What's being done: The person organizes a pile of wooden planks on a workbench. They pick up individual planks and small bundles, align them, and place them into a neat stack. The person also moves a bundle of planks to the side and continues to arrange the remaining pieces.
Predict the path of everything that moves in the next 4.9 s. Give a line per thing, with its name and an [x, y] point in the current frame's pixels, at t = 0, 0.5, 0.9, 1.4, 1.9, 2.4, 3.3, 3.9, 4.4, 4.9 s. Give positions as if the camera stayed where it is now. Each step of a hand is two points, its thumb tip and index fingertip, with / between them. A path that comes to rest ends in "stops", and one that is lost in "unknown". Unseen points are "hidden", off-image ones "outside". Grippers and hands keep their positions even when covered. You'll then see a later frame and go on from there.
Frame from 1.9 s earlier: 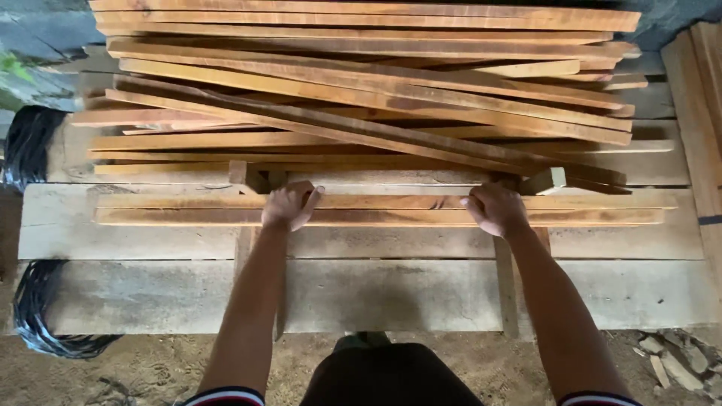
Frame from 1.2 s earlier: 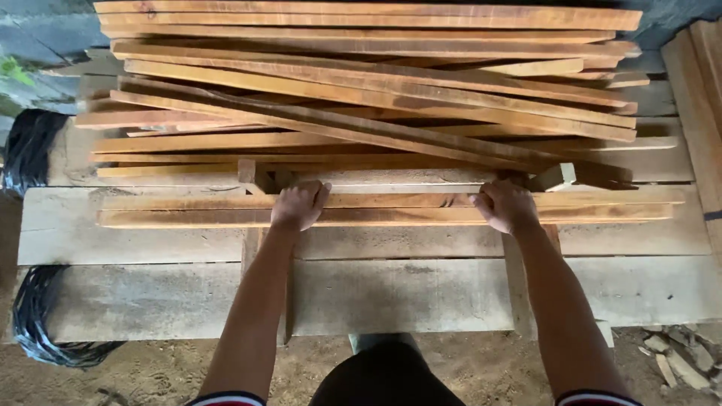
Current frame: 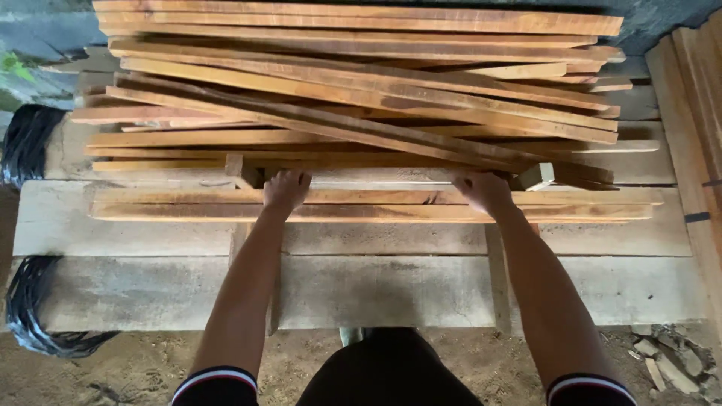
long orange-brown wooden plank: [361, 138] [364, 134] [366, 134] [374, 130] [361, 218] [366, 267] [372, 256] [371, 245] [369, 229] [370, 235]
left hand: [308, 176]/[301, 184] [296, 137]/[287, 115] [290, 133]/[287, 117] [294, 140]/[275, 108] [278, 215]/[257, 205] [300, 274]/[288, 254] [298, 253]/[293, 247] [296, 252]/[292, 243] [294, 239]/[292, 233] [279, 244]/[251, 241]
right hand: [457, 183]/[462, 188] [435, 159]/[446, 143] [446, 159]/[450, 149] [480, 148]/[495, 124] [475, 221]/[492, 204] [446, 267]/[453, 252] [453, 255]/[454, 241] [448, 250]/[453, 241] [443, 237]/[452, 228] [466, 243]/[503, 241]

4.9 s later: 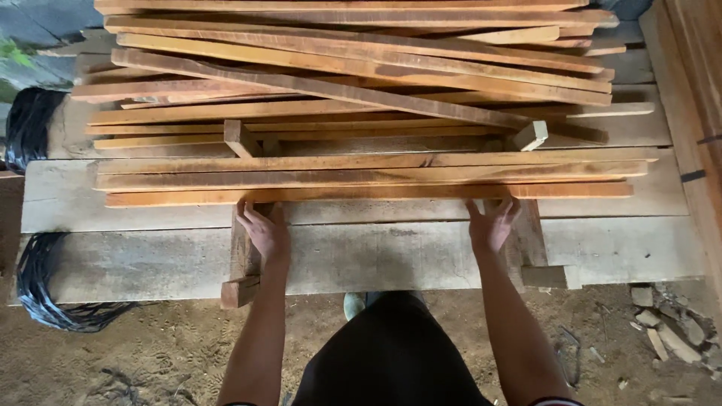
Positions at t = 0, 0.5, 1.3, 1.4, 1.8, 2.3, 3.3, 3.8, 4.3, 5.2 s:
left hand: [280, 202]/[252, 200] [290, 185]/[265, 172] [323, 199]/[304, 145] [313, 187]/[305, 147] [314, 211]/[307, 149] [319, 206]/[309, 148] [320, 180]/[302, 155] [309, 107]/[299, 90] [316, 100]/[311, 73] [285, 116]/[258, 90]
right hand: [464, 200]/[501, 196] [458, 197]/[495, 161] [441, 196]/[444, 143] [440, 189]/[446, 144] [450, 204]/[450, 144] [436, 190]/[447, 143] [447, 166]/[451, 150] [442, 104]/[454, 95] [430, 122]/[439, 101] [469, 116]/[484, 88]

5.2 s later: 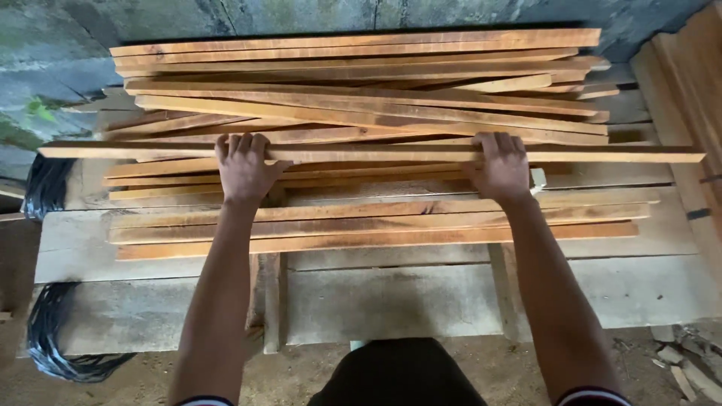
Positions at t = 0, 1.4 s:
long brown wooden plank with wavy edge: [372, 152] [380, 267]
left hand: [290, 167]/[265, 145] [306, 278]/[297, 260]
right hand: [462, 165]/[474, 141] [454, 272]/[463, 251]

